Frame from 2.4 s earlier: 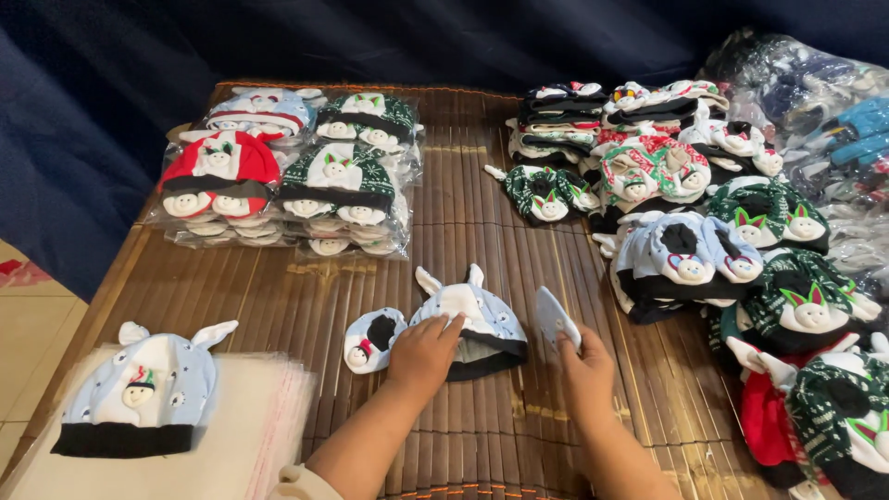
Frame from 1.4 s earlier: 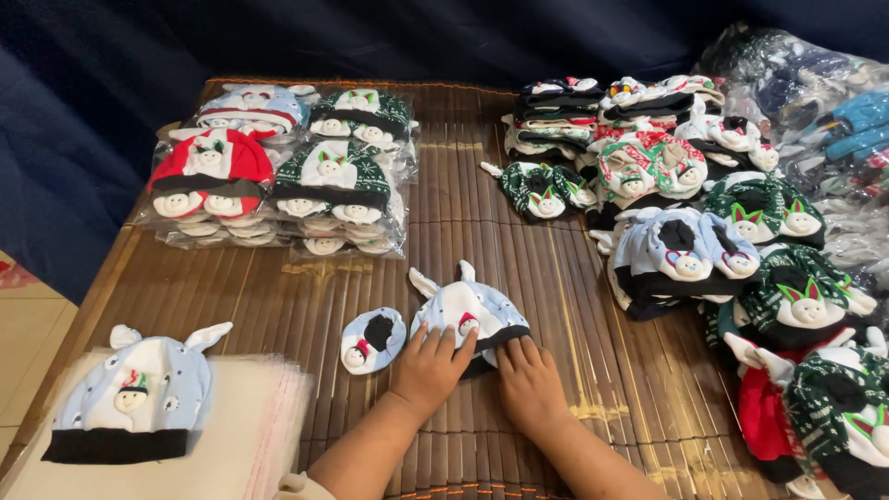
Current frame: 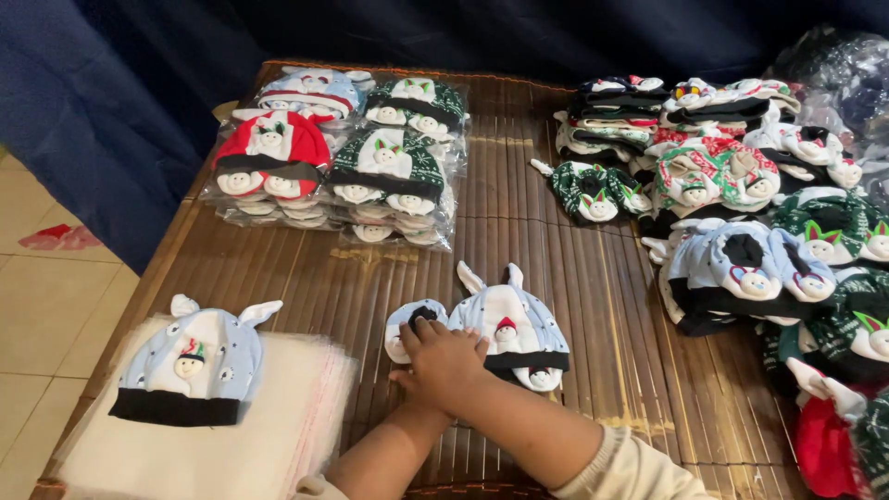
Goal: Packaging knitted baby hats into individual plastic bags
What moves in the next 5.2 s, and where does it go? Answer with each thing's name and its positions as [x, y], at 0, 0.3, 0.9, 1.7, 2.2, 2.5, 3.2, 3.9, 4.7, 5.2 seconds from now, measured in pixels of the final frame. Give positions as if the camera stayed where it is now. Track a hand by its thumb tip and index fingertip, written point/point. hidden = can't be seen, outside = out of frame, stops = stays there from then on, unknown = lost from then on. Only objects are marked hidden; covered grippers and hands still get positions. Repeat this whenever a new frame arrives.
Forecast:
light blue baby hat with ears: [508, 328] [512, 332] [488, 328] [508, 315] [509, 316] [508, 316] [500, 314] [512, 321] [503, 328] [502, 328]
light blue baby bootie: [413, 326] [419, 324] [532, 319] [478, 369] [475, 356] [470, 361] [487, 378] stops
left hand: [477, 357]/[476, 329] [493, 368]/[495, 341] [466, 362]/[472, 336] [466, 344]/[473, 321] [456, 348]/[463, 333] [457, 347]/[462, 336] [449, 354]/[447, 323] [458, 346]/[462, 351] [501, 331]/[496, 286] [499, 333]/[494, 288]
right hand: [397, 376]/[407, 325] [413, 354]/[410, 330] [555, 326]/[545, 307] [484, 385]/[472, 356] [482, 375]/[478, 347] [478, 380]/[468, 352] [550, 367]/[548, 349] [571, 374]/[566, 361] [507, 330]/[512, 292] [505, 333]/[510, 294]

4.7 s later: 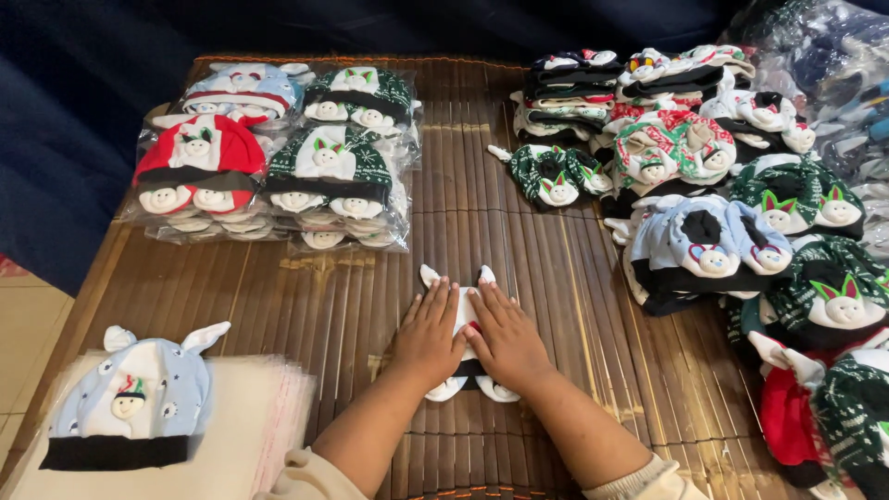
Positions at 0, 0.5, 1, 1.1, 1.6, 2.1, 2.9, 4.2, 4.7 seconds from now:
light blue baby hat with ears: [464, 328] [464, 329] [482, 331] [482, 332] [484, 331] [464, 336] [466, 330] [463, 338] [470, 338]
left hand: [463, 331]/[454, 285] [462, 333]/[454, 287] [474, 336]/[480, 298] [477, 337]/[484, 302] [480, 340]/[484, 303] [473, 349]/[457, 292] [480, 352]/[457, 290] [275, 443]/[268, 394] [259, 464]/[257, 422]
right hand: [468, 330]/[471, 290] [468, 332]/[470, 292] [489, 282]/[486, 273] [488, 274]/[489, 267] [492, 273]/[486, 260] [477, 328]/[465, 302] [475, 332]/[478, 326] [466, 355]/[466, 318] [392, 385]/[380, 352]

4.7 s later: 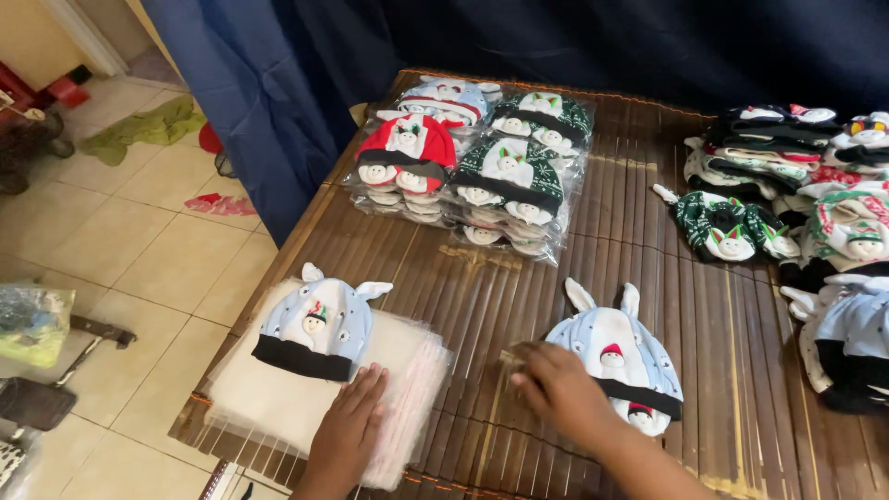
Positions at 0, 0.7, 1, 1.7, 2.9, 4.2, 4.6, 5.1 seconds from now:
light blue baby hat with ears: [615, 356] [615, 356] [615, 356] [615, 356] [602, 354] [653, 361] [655, 360] [647, 370]
light blue baby bootie: [642, 415] [642, 415] [642, 415] [642, 415] [624, 419] [673, 440] hidden hidden
clear plastic bag: hidden [373, 395] [377, 394] [468, 377] [461, 342] [504, 336] [504, 336] [501, 347]
left hand: [382, 410]/[386, 374] [370, 404]/[378, 373] [367, 381]/[365, 343] [412, 378]/[400, 339] [494, 390]/[517, 345] [611, 421]/[637, 395] [623, 412]/[626, 395] [484, 446]/[504, 407]
right hand: [515, 378]/[509, 345] [409, 389]/[389, 384] [423, 385]/[401, 382] [555, 391]/[522, 389] [624, 394]/[662, 385] [670, 408]/[673, 369] [614, 440]/[640, 386] [637, 434]/[641, 388]

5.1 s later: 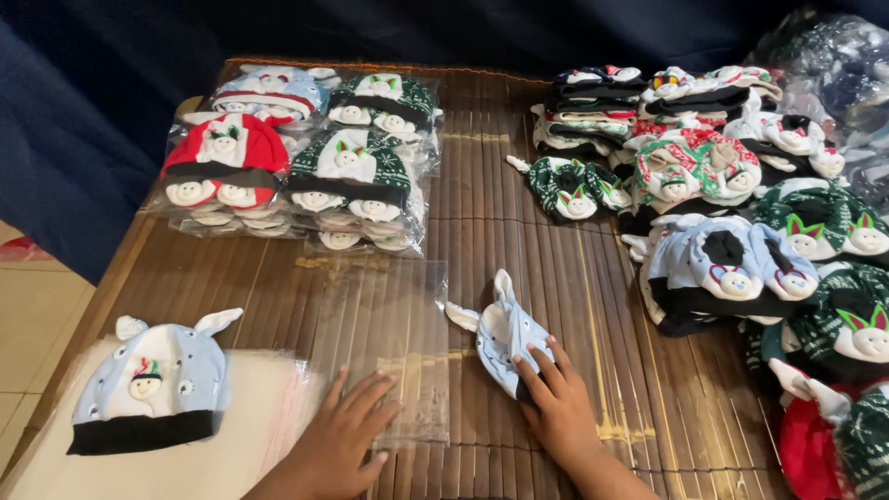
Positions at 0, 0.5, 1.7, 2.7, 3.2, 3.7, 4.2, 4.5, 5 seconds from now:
light blue baby hat with ears: [511, 344] [545, 336] [554, 411] [564, 384] [526, 364] [523, 329] [514, 330] stops
clear plastic bag: [382, 351] [419, 350] [449, 295] [452, 297] [507, 324] [517, 335] stops
left hand: [381, 456]/[396, 411] [406, 428]/[408, 413] [473, 362]/[472, 353] [489, 367]/[489, 355] [538, 401]/[541, 382] [572, 427]/[580, 398] [554, 415]/[550, 397] [555, 419]/[549, 404] [552, 417]/[545, 411]
right hand: [522, 401]/[516, 359] [570, 392]/[568, 345] [602, 466]/[578, 411] [577, 421]/[595, 381] [545, 432]/[566, 384] [521, 391]/[549, 357] [533, 403]/[549, 365] [532, 416]/[538, 375] [522, 403]/[509, 362]

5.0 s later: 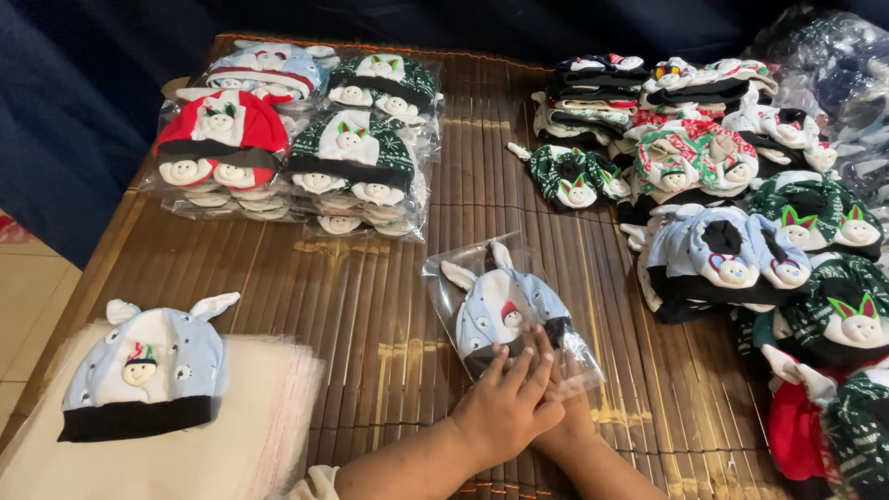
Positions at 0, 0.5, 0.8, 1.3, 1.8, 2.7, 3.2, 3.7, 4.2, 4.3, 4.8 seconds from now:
light blue baby hat with ears: [510, 317] [493, 297] [490, 287] [489, 290] [472, 280] [461, 287] [460, 291] [473, 303] [483, 285] stops
light blue baby bootie: hidden hidden [533, 331] [533, 332] [520, 334] [495, 337] [491, 344] [500, 358] [507, 337] stops
light blue baby bootie: hidden hidden hidden [466, 344] [455, 343] [437, 341] [437, 344] [445, 352] [456, 329] stops
clear plastic bag: [514, 322] [496, 308] [493, 304] [493, 309] [478, 301] [463, 324] [464, 326] [475, 332] [482, 311] [482, 310] [482, 323]
left hand: [549, 406]/[542, 399] [538, 399]/[537, 391] [509, 395]/[514, 366] [470, 372]/[452, 339] [455, 376]/[453, 339] [397, 376]/[394, 335] [411, 340]/[391, 302] [421, 346]/[408, 297] [434, 323]/[419, 297] [432, 326]/[419, 292] [430, 331]/[421, 294]
right hand: [515, 391]/[504, 351] [472, 350]/[464, 319] [486, 356]/[482, 321] [469, 366]/[474, 320] [454, 341]/[451, 301] [573, 347]/[556, 348] [512, 337]/[515, 305] [528, 360]/[529, 324] [535, 342]/[539, 321] [533, 345]/[539, 315] [541, 348]/[543, 317]

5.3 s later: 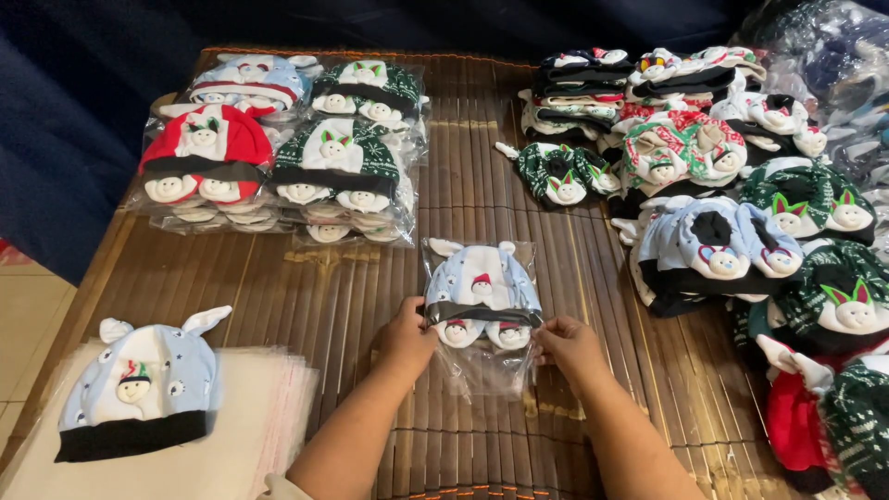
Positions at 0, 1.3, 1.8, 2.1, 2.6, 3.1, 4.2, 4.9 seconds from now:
light blue baby bootie: [508, 333] [503, 351] [503, 350] [503, 349] [510, 340] stops
light blue baby bootie: [458, 332] [467, 349] [468, 347] [464, 346] [459, 340] [458, 340] stops
clear plastic bag: [481, 318] [480, 340] [480, 338] [479, 339] [482, 339] [485, 335] [481, 337] [479, 310]
left hand: [431, 333]/[424, 305] [477, 300]/[476, 256] [474, 297]/[475, 257] [474, 298]/[475, 256] [443, 295]/[446, 267] [425, 363]/[411, 332] [422, 367]/[409, 346] [413, 357]/[402, 322]
right hand: [537, 336]/[541, 332] [485, 298]/[490, 260] [483, 293]/[488, 258] [482, 292]/[488, 258] [535, 280]/[540, 265] [559, 359]/[556, 350] [546, 368]/[544, 363] [551, 360]/[553, 355]

